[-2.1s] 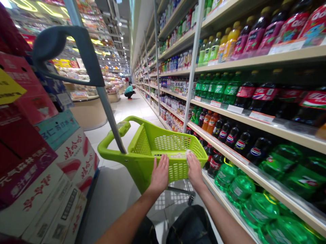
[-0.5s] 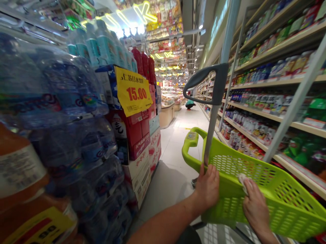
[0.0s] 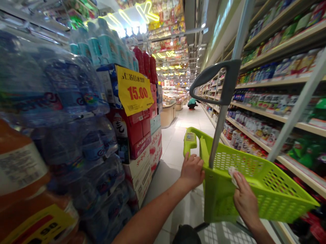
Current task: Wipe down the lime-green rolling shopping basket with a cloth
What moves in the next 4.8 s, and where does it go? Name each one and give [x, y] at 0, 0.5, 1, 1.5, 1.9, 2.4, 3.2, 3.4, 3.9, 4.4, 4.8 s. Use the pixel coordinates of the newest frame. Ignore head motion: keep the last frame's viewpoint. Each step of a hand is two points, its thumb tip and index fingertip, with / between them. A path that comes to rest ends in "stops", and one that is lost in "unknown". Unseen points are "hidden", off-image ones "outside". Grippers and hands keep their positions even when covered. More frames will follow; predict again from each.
lime-green rolling shopping basket: [242, 182] [234, 174] [231, 173] [223, 185] [227, 194] [229, 198] [231, 208] [229, 205] [228, 203] [231, 206] [235, 206]
small white cloth: [233, 175] [223, 172] [220, 170] [235, 181] [240, 177] [261, 184] [231, 178] [215, 172] [246, 186] [254, 196] [269, 206]
left hand: [205, 171]/[205, 162] [213, 175]/[212, 173] [215, 183]/[214, 169] [224, 193]/[223, 171] [221, 199]/[229, 178] [268, 201]/[263, 182] [230, 188]/[235, 183] [219, 182]/[221, 176] [237, 191]/[243, 185] [241, 199]/[247, 193] [252, 208]/[260, 203]
right hand: [237, 188]/[232, 172] [225, 194]/[219, 175] [229, 193]/[218, 173] [256, 210]/[237, 186] [259, 208]/[241, 184] [267, 192]/[268, 169] [271, 206]/[267, 185] [267, 206]/[266, 186] [268, 207]/[268, 186] [274, 213]/[275, 190] [280, 216]/[280, 191]

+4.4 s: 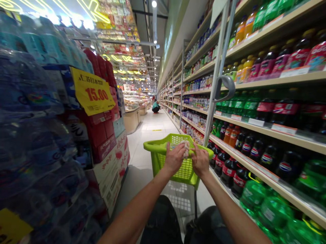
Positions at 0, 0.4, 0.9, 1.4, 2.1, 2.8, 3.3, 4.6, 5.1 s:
small white cloth: [185, 148] [190, 150] [175, 146] [170, 146] [185, 150] [171, 143] [174, 144] [170, 143] [173, 142]
left hand: [180, 152]/[182, 149] [184, 155]/[188, 151] [175, 150]/[178, 147] [175, 151]/[178, 147] [184, 154]/[186, 151] [174, 149]/[178, 145] [175, 149]/[178, 144] [171, 147]/[175, 145] [173, 148]/[178, 144]
right hand: [192, 152]/[192, 142] [194, 153]/[194, 142] [193, 154]/[193, 142] [197, 153]/[197, 143] [201, 155]/[200, 144] [200, 153]/[200, 142] [199, 153]/[199, 142] [201, 152]/[200, 142] [197, 152]/[197, 141]

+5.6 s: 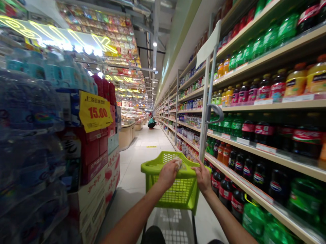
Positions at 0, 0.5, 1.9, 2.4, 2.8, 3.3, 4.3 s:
lime-green rolling shopping basket: [173, 180] [175, 181] [171, 176] [171, 179] [172, 177] [175, 176] [183, 183]
small white cloth: [178, 163] [173, 166] [186, 171] [187, 172] [187, 171] [184, 171] [154, 178]
left hand: [174, 169]/[180, 165] [169, 172]/[174, 168] [178, 181]/[184, 173] [182, 182]/[187, 176] [181, 180]/[186, 173] [184, 182]/[188, 173] [152, 184]/[157, 179]
right hand: [196, 168]/[195, 158] [187, 169]/[183, 165] [201, 171]/[197, 175] [204, 174]/[202, 179] [200, 174]/[200, 179] [197, 175]/[197, 174] [190, 184]/[189, 178]

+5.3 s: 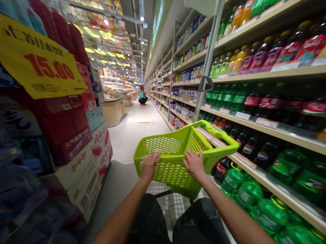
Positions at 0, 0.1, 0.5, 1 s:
small white cloth: [157, 155] [168, 153] [188, 156] [220, 143]
left hand: [152, 163]/[159, 155] [165, 161]/[169, 152] [187, 163]/[184, 149] [183, 158]/[182, 153]
right hand: [183, 160]/[182, 154] [180, 161]/[178, 154] [186, 159]/[188, 149] [221, 153]/[221, 141]

